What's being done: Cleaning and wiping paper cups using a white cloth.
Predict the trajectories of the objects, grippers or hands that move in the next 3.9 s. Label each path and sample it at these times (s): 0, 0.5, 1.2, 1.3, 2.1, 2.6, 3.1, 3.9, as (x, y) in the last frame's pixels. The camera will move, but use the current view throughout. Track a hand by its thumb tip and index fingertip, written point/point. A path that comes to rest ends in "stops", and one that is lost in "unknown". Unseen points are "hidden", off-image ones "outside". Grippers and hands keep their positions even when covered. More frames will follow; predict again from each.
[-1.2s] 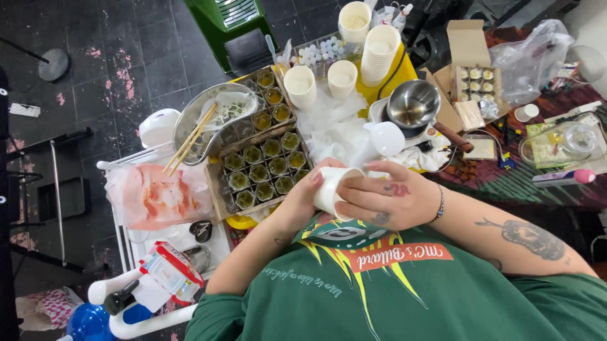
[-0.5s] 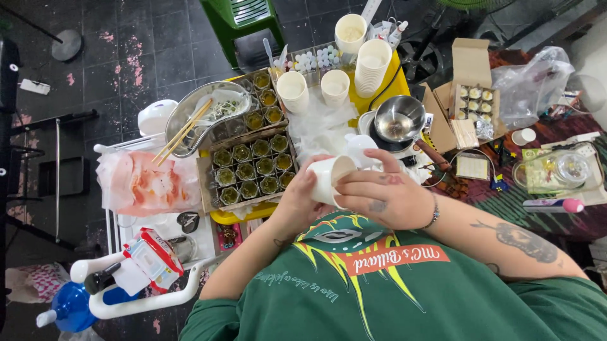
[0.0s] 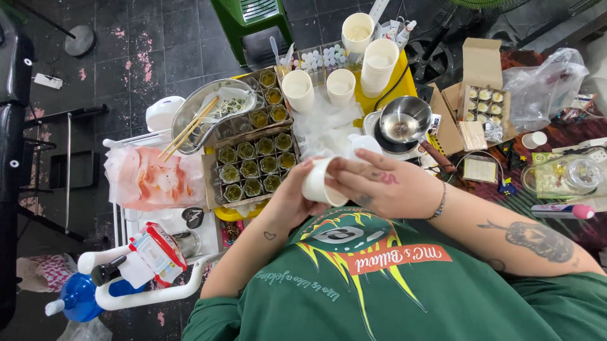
white paper cup: (323, 181) (326, 162) (337, 162) (339, 163) (346, 165) (336, 172) (337, 176) (290, 77)
small white wiping cloth: hidden (355, 168) (362, 162) (361, 160) (367, 165) (350, 189) (364, 180) (393, 177)
left hand: (307, 162)/(330, 166) (333, 182)/(311, 150) (337, 184)/(345, 175) (341, 181)/(351, 177) (319, 175)/(335, 145) (310, 157)/(339, 161) (338, 198)/(330, 140) (303, 90)/(287, 85)
right hand: (364, 195)/(329, 185) (369, 178)/(351, 166) (365, 176)/(360, 146) (363, 173)/(364, 147) (361, 197)/(363, 185) (358, 205)/(350, 200) (364, 204)/(368, 191) (395, 197)/(393, 186)

